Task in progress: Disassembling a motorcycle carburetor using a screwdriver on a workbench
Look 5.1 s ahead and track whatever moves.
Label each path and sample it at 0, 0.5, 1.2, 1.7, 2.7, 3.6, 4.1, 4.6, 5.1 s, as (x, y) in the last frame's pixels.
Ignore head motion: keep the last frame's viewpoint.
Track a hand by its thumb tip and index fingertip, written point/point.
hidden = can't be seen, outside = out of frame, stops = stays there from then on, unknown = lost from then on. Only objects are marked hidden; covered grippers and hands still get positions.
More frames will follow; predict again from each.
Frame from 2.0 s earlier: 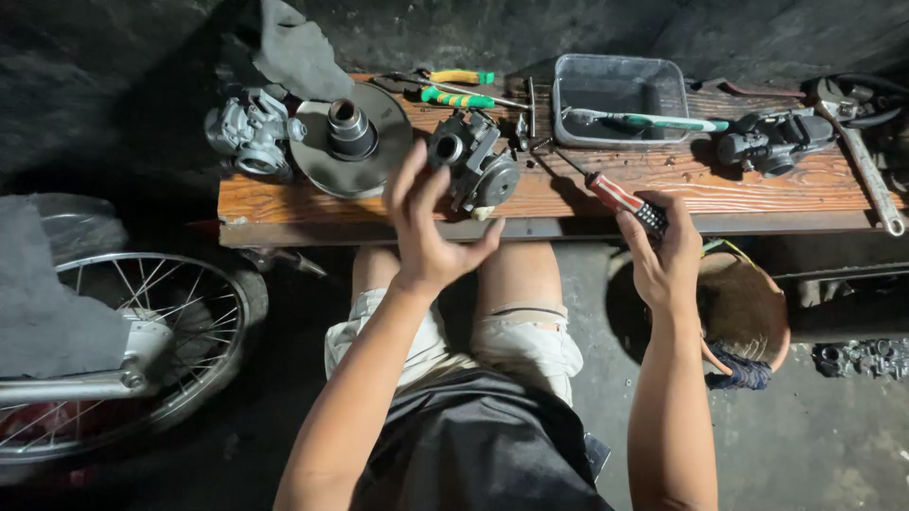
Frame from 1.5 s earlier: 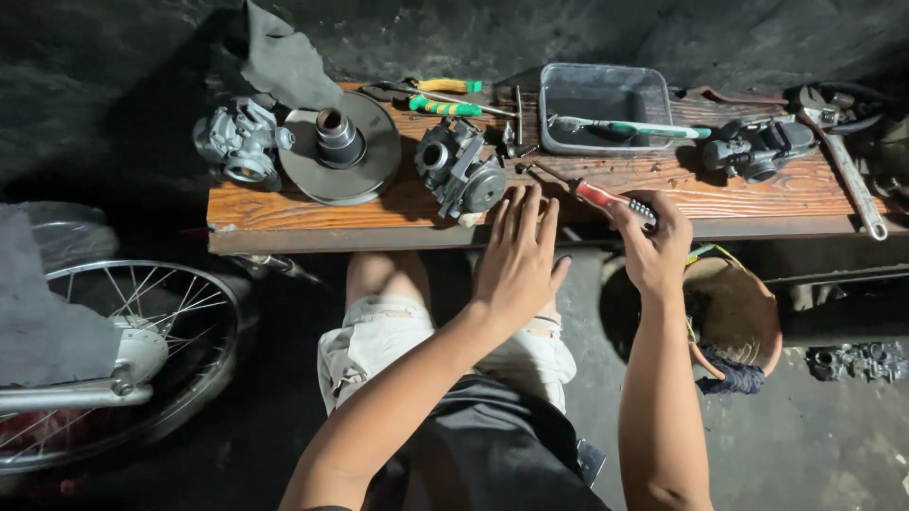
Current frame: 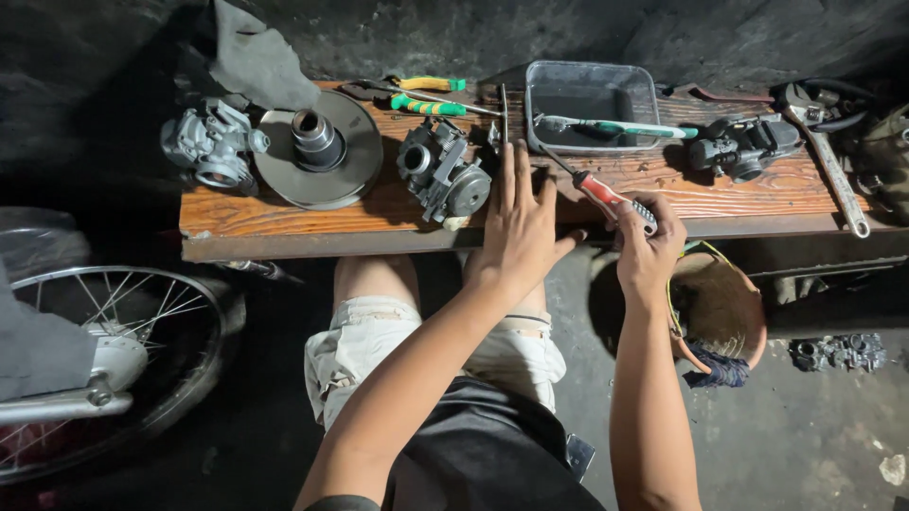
red and white flag-pattern screwdriver: (602, 193) (602, 196) (597, 213) (568, 240) (557, 232) (555, 234) (555, 235) stops
grey carburetor with cream knob: (442, 172) (442, 172) (442, 172) (447, 170) (456, 174) stops
left hand: (579, 239)/(549, 184) (575, 239)/(541, 178) (493, 216)/(404, 165) (478, 211)/(421, 136) (485, 209)/(477, 167) (487, 203)/(481, 176) stops
right hand: (625, 199)/(624, 203) (626, 201)/(626, 206) (625, 222)/(620, 221) (595, 250)/(591, 244) (587, 242)/(577, 239) (579, 244)/(574, 240) (565, 258)/(581, 237) (554, 261)/(566, 235) (565, 260)/(571, 239)

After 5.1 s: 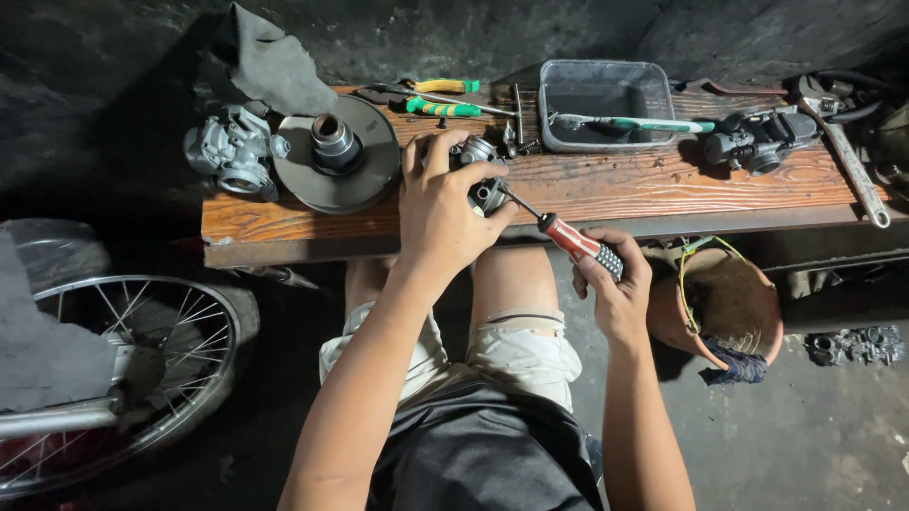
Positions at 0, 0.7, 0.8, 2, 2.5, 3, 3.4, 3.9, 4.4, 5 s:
red and white flag-pattern screwdriver: (568, 237) (569, 236) (575, 238) (585, 222) (587, 219) (583, 205) (596, 175) (595, 164) stops
grey carburetor with cream knob: (480, 173) (483, 172) (488, 171) (479, 170) (482, 170) (477, 164) (479, 158) (483, 141) stops
left hand: (509, 205)/(501, 176) (510, 207)/(503, 179) (513, 208)/(503, 181) (501, 201)/(497, 179) (502, 199)/(496, 176) (502, 188)/(492, 167) (503, 181)/(490, 159) (505, 164)/(490, 143) stops
right hand: (585, 257)/(590, 236) (587, 256)/(591, 236) (589, 259)/(599, 236) (646, 230)/(633, 205) (601, 241)/(655, 208) (631, 209)/(646, 190) (624, 186)/(669, 141) (609, 176)/(660, 133) (603, 184)/(658, 140) (605, 178)/(649, 143)

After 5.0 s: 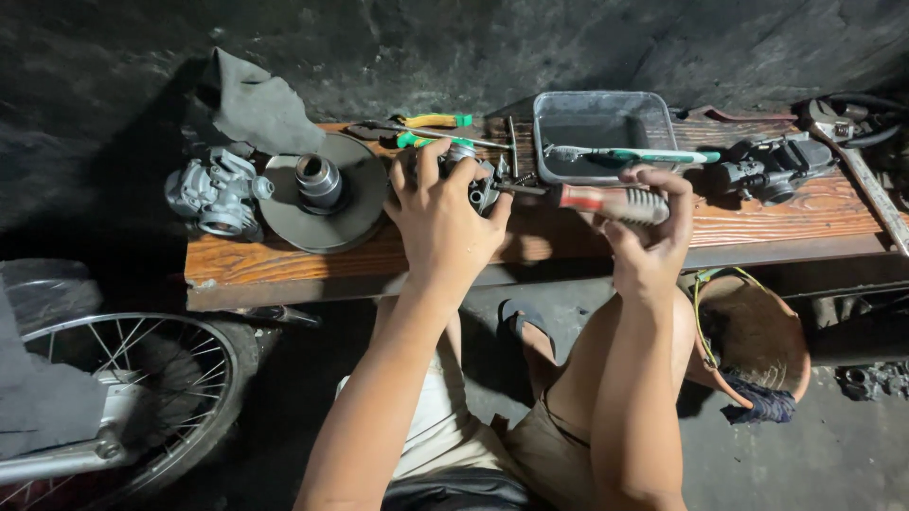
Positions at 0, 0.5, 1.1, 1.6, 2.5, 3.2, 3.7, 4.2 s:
red and white flag-pattern screwdriver: (594, 199) (593, 208) (598, 211) (619, 214) (632, 231) (636, 233) (634, 232) (647, 224)
right hand: (603, 215)/(648, 179) (628, 207)/(648, 180) (615, 214)/(657, 169) (659, 156)/(633, 147) (594, 215)/(623, 169) (593, 217)/(628, 159) (613, 202)/(629, 164) (617, 222)/(633, 189)

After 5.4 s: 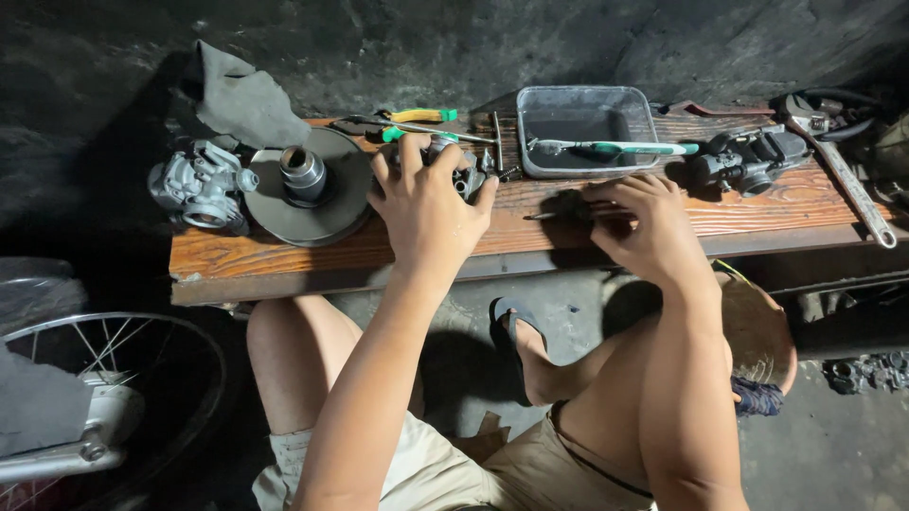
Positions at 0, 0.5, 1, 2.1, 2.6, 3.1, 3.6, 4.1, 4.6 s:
red and white flag-pattern screwdriver: (594, 212) (624, 209) (624, 209) (624, 209) (624, 209) (581, 210) (581, 200) (571, 185) (571, 185)
round metal carburetor cap: hidden hidden hidden hidden hidden hidden hidden (482, 202) (512, 209)
left hand: (487, 191)/(461, 178) (486, 189)/(461, 177) (487, 190)/(461, 177) (487, 190)/(460, 178) (487, 191)/(461, 177) (490, 185)/(463, 174) (487, 191)/(460, 176) (478, 198)/(459, 181) (500, 205)/(458, 180)
right hand: (593, 235)/(592, 203) (560, 248)/(553, 201) (566, 245)/(560, 208) (530, 214)/(526, 189) (559, 231)/(555, 209) (602, 232)/(589, 194) (587, 220)/(582, 198) (470, 226)/(482, 178) (509, 228)/(522, 186)

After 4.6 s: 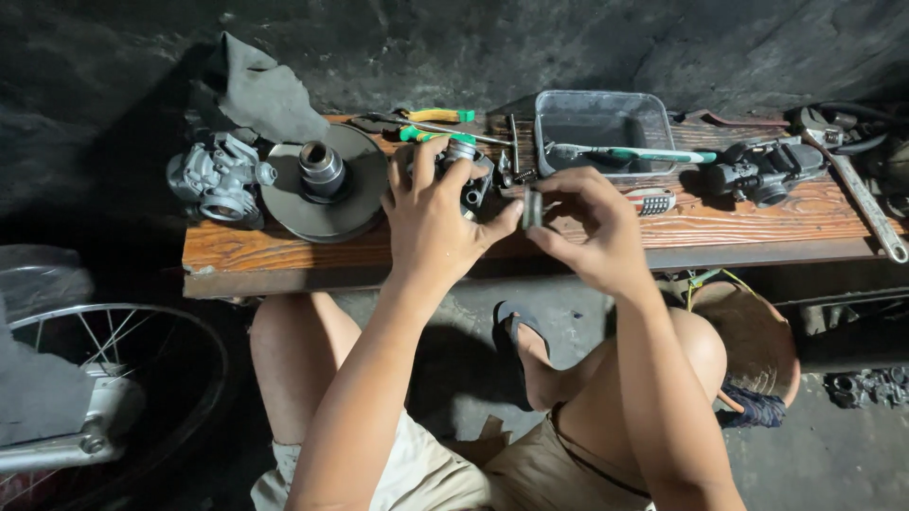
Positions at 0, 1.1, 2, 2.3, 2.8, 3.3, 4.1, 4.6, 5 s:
round metal carburetor cap: (533, 210) (589, 133) stops
black diaphragm slide with needle: hidden hidden hidden hidden hidden hidden (573, 141) (535, 114) (505, 109)
left hand: (520, 206)/(478, 180) (466, 178)/(475, 175) (472, 183)/(473, 174) (473, 181)/(473, 175) (468, 180)/(473, 178) stops
right hand: (528, 230)/(543, 188) (516, 227)/(513, 201) (552, 100)/(536, 89) (555, 108)/(545, 72) (494, 230)/(491, 208) (476, 220)/(460, 199) (568, 160)/(571, 176) (530, 118)/(532, 125) (504, 120)/(514, 119)

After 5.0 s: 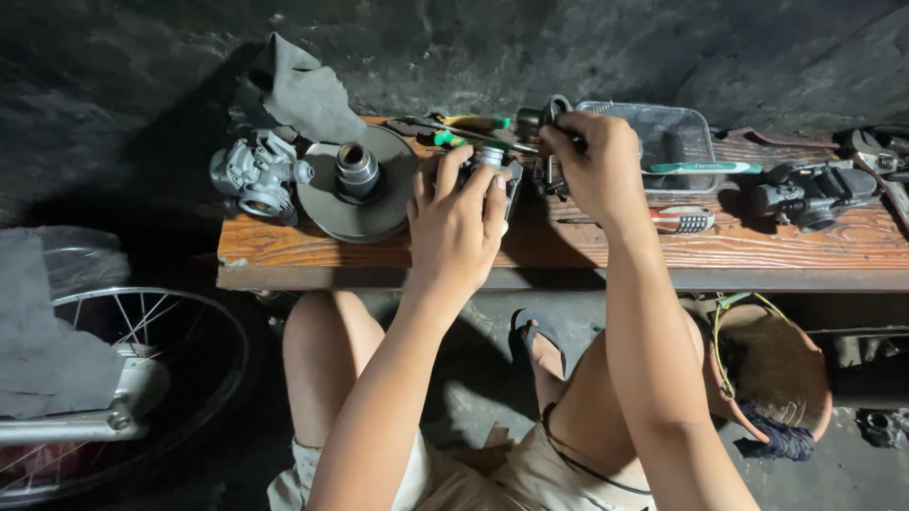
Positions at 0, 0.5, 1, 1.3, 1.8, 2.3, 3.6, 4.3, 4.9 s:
red and white flag-pattern screwdriver: (660, 220) (660, 220) (660, 220) (660, 220) (660, 220) (660, 220) (660, 220) (665, 229) (634, 219)
grey carburetor with cream knob: (494, 182) (492, 180) (500, 188) (497, 193) (494, 186) (529, 175) (499, 188) (501, 193) (493, 191)
left hand: (501, 186)/(503, 181) (501, 182)/(501, 180) (529, 205)/(502, 145) (522, 233)/(483, 140) (513, 224)/(488, 139) (479, 118)/(520, 158) (524, 233)/(492, 139) (528, 222)/(485, 151) (510, 222)/(487, 162)
right hand: (544, 130)/(554, 130) (537, 131)/(545, 118) (560, 156)/(558, 138) (610, 185)/(607, 168) (604, 208)/(597, 184) (518, 236)/(596, 105) (646, 192)/(661, 214) (668, 254)/(683, 223) (643, 232)/(660, 205)

